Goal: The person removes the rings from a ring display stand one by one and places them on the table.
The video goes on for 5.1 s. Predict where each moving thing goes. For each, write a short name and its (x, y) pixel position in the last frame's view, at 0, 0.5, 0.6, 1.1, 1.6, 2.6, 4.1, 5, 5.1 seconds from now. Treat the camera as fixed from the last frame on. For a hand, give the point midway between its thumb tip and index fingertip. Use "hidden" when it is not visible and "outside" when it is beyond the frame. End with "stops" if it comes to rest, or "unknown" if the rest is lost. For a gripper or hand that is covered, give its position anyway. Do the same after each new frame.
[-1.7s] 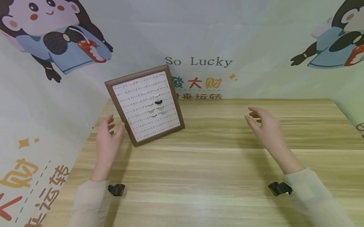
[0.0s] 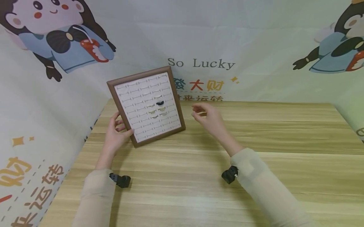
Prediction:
wood-framed ring display stand: (147, 107) (147, 107) (147, 107) (151, 109) (157, 112) (161, 114) stops
black ring: (160, 103) (160, 103) (160, 103) (160, 103) (160, 103) (174, 111) (175, 112) (181, 103) (187, 99)
left hand: (126, 120) (127, 120) (127, 120) (130, 122) (134, 124) (137, 126) stops
right hand: (188, 110) (179, 108) (177, 108) (173, 109) (172, 112) (171, 113) (174, 114) (179, 106) (184, 102)

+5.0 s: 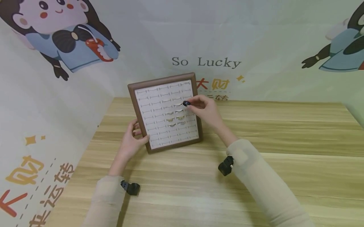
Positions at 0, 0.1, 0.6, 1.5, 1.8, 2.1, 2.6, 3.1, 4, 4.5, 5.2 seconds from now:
black ring: (187, 103) (192, 99) (218, 95) (249, 114) (253, 119) (255, 123) stops
right hand: (184, 105) (189, 101) (213, 95) (240, 111) (243, 117) (245, 120) (246, 120) (245, 119) (238, 105) (217, 98) (189, 106)

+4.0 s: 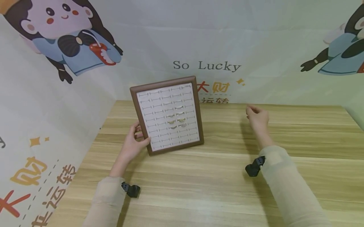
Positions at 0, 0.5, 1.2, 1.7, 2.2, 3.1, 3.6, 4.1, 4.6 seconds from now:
right hand: (238, 107) (218, 100) (190, 108) (179, 115) (175, 117) (176, 120) stops

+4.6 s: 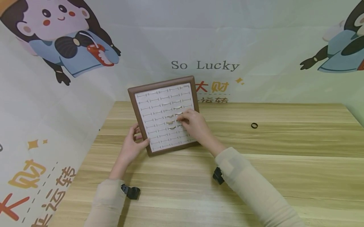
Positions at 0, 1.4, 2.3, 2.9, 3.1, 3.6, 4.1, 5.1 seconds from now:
thin gold ring: (180, 120) (187, 116) (241, 112) (262, 126) (265, 130) (268, 132) (267, 133) hidden
right hand: (176, 121) (185, 116) (233, 110) (254, 122) (257, 125) (260, 128) (260, 128) (241, 113)

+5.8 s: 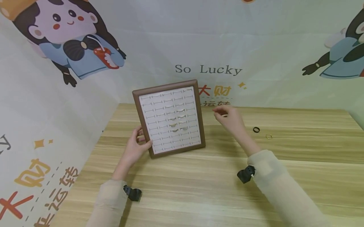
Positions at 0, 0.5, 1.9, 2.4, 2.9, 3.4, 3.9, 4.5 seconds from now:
right hand: (208, 112) (188, 118) (178, 128) (178, 128) (179, 129) stops

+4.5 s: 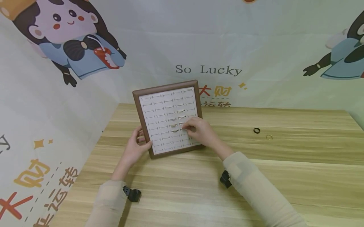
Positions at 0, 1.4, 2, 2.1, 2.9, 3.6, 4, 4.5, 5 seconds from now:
silver ring: (184, 129) (184, 128) (205, 113) (213, 111) (278, 120) (292, 136) (289, 136) (286, 136) (286, 136)
right hand: (181, 129) (181, 128) (201, 112) (207, 109) (266, 114) (280, 133) unknown

